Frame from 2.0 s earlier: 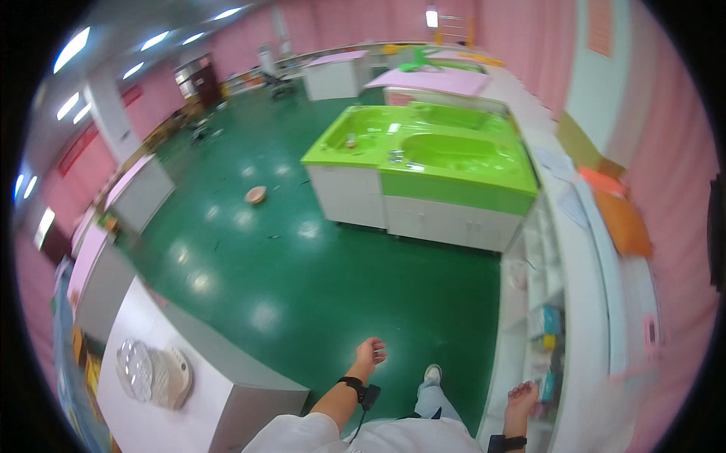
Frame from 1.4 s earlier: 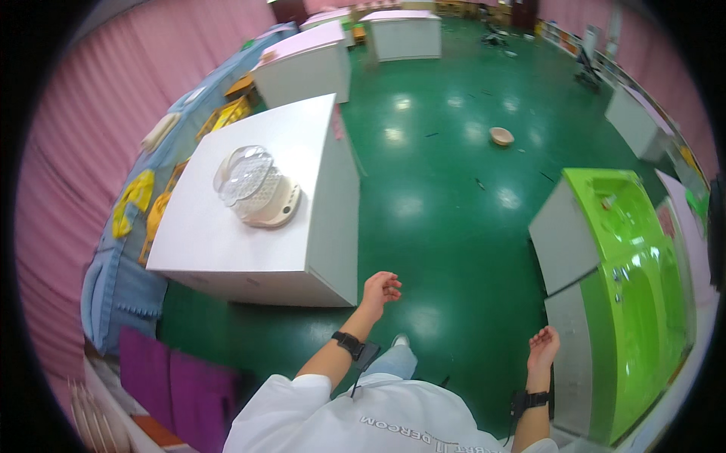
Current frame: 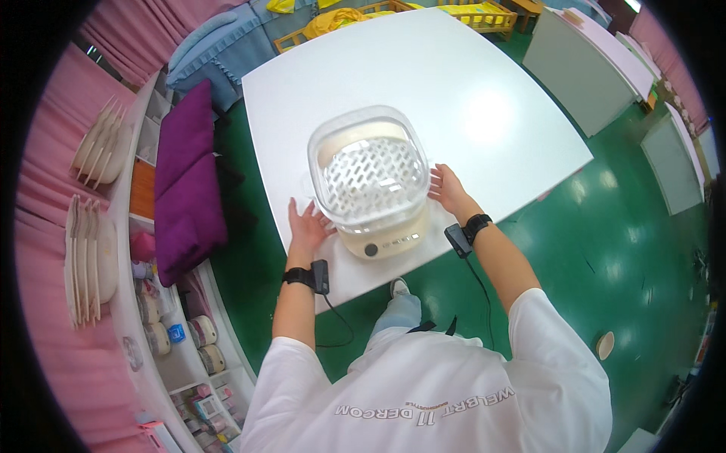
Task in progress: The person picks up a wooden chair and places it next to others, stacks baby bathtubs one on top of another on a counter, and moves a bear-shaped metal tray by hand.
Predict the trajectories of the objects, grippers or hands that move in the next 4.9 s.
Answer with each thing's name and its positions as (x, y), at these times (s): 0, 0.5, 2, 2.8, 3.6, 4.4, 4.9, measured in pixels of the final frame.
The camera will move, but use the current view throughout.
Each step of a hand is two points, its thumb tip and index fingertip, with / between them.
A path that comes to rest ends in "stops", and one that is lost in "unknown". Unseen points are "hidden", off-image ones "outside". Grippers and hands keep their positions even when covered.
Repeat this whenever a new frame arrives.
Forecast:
cream bottle sterilizer with clear lid: (370, 183) (369, 175) (214, 371) (182, 354) hidden (193, 392) (201, 394)
left hand: (299, 198)/(324, 200) (317, 196)/(333, 188) (232, 396)/(231, 384) (208, 376)/(210, 370) (201, 395)/(205, 392) (211, 399)/(213, 396) (197, 400)/(198, 398)
right hand: (442, 169)/(433, 172) (426, 166)/(411, 172) (219, 322)/(220, 332) (183, 327)/(187, 331) (186, 347)/(187, 348) (198, 374)/(194, 368) (194, 383)/(186, 375)

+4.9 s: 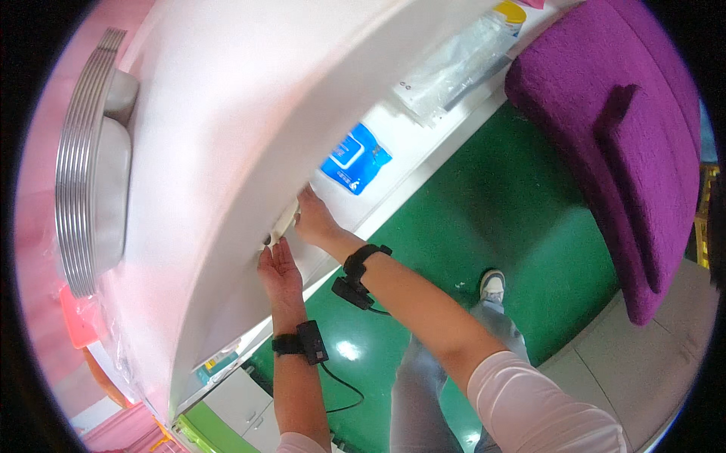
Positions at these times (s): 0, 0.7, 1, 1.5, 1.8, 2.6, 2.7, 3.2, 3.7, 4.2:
cream bottle sterilizer with clear lid: (281, 224) hidden hidden hidden outside hidden hidden hidden hidden hidden
left hand: (265, 249)/(272, 241) (257, 240)/(264, 228) (328, 285)/(337, 273) (511, 349)/(516, 337) (621, 429)/(623, 421) unknown
right hand: (299, 213)/(302, 177) (303, 201)/(300, 175) (413, 252)/(412, 236) unknown

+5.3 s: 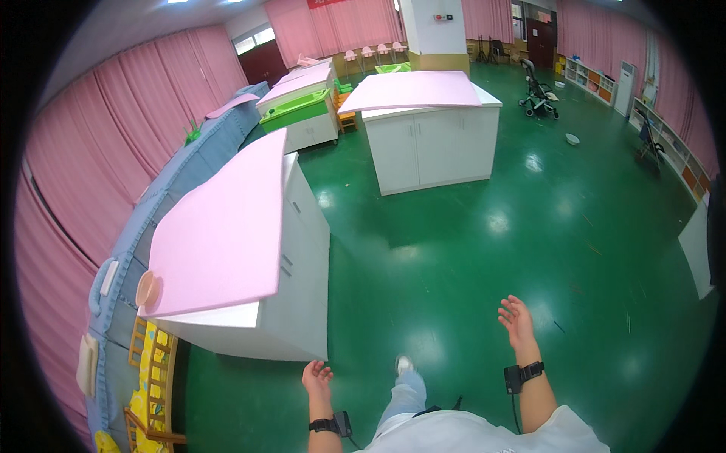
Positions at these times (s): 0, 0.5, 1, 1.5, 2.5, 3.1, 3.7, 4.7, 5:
pink foam mat: (411, 89) (411, 89) (411, 89) (411, 89) (426, 97) (417, 105) (422, 100) stops
left hand: (311, 363)/(316, 362) (340, 230)/(343, 232) (346, 164)/(350, 167) (337, 127)/(334, 136) (346, 133)/(340, 137) (348, 141)/(340, 143) (363, 137)/(362, 141) (304, 156)/(307, 158) (297, 150)/(299, 150)
right hand: (515, 304)/(510, 298) (521, 225)/(520, 226) (503, 158)/(501, 162) (475, 115)/(478, 123) (498, 117)/(501, 120) (498, 122)/(502, 129) (466, 117)/(471, 117) (368, 116)/(374, 108) (368, 118)/(372, 111)

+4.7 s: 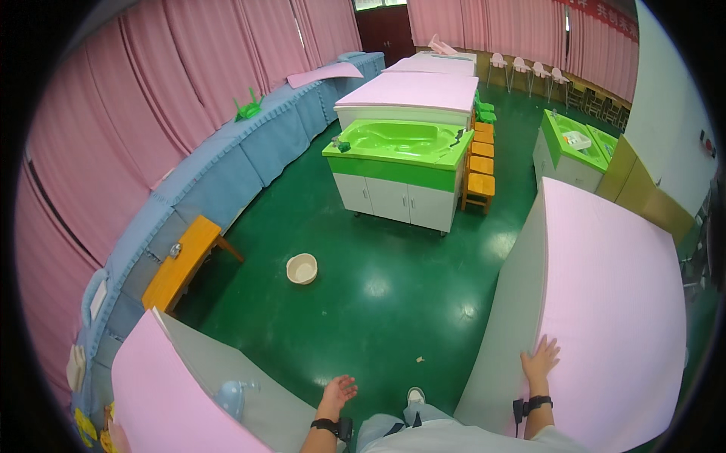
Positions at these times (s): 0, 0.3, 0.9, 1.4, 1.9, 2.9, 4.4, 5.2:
left hand: (341, 378)/(347, 378) (339, 330)/(345, 331) (406, 230)/(409, 233) (460, 156)/(463, 158) (501, 128)/(502, 131) (497, 98)/(499, 99) (574, 109)/(574, 111) (607, 145)/(606, 148)
right hand: (524, 356)/(548, 337) (520, 355)/(541, 334) (537, 281)/(542, 280) (528, 170)/(526, 170) (554, 148)/(553, 149) (552, 110)/(551, 111) (578, 115)/(579, 118) (607, 157)/(606, 161)

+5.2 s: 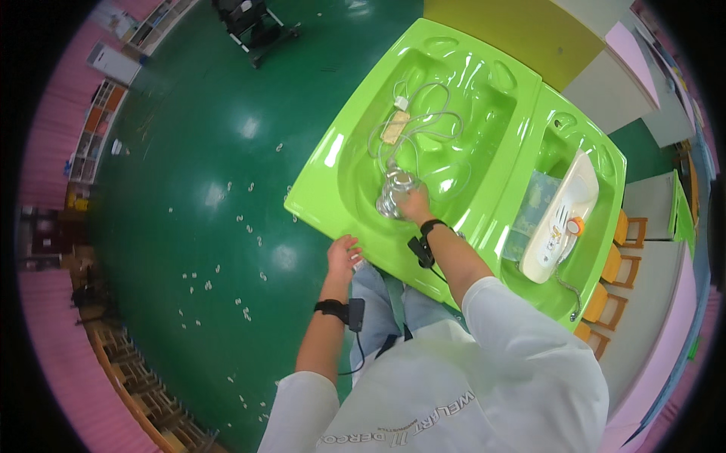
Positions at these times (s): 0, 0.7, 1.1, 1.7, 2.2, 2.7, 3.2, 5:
bear-shaped metal tray: (395, 194) (399, 197) (349, 216) (225, 184) (242, 111) (263, 31) outside outside
left hand: (347, 238)/(350, 238) (346, 207)/(355, 211) (315, 208)/(333, 207) (213, 199)/(219, 195) (225, 117)/(229, 119) (247, 34)/(259, 34) outside outside
right hand: (394, 198)/(404, 192) (399, 201)/(405, 198) (388, 212)/(376, 207) (253, 152)/(240, 164) (277, 92)/(268, 98) (292, 15)/(283, 23) outside outside

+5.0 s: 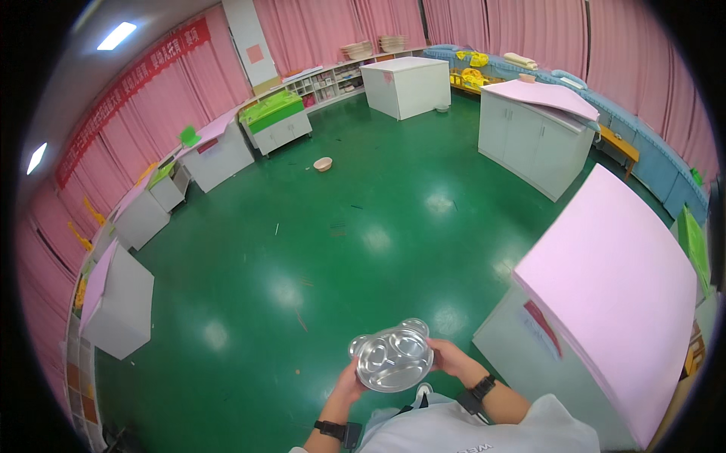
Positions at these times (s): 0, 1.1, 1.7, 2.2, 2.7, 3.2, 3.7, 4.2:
bear-shaped metal tray: (392, 358) (373, 155) (359, 122) (358, 105) (340, 95) (342, 85) (335, 81) (337, 75)
left hand: (354, 356)/(369, 355) (358, 155)/(366, 158) (343, 128)/(349, 129) (347, 105)/(352, 107) (330, 97)/(333, 98) (334, 86)/(337, 88) (329, 83)/(331, 84) (330, 77)/(332, 78)
right hand: (427, 338)/(415, 345) (394, 146)/(389, 152) (370, 115)/(367, 120) (369, 99)/(366, 102) (347, 90)/(345, 93) (349, 80)/(347, 83) (341, 77)/(340, 79) (342, 72)/(341, 75)

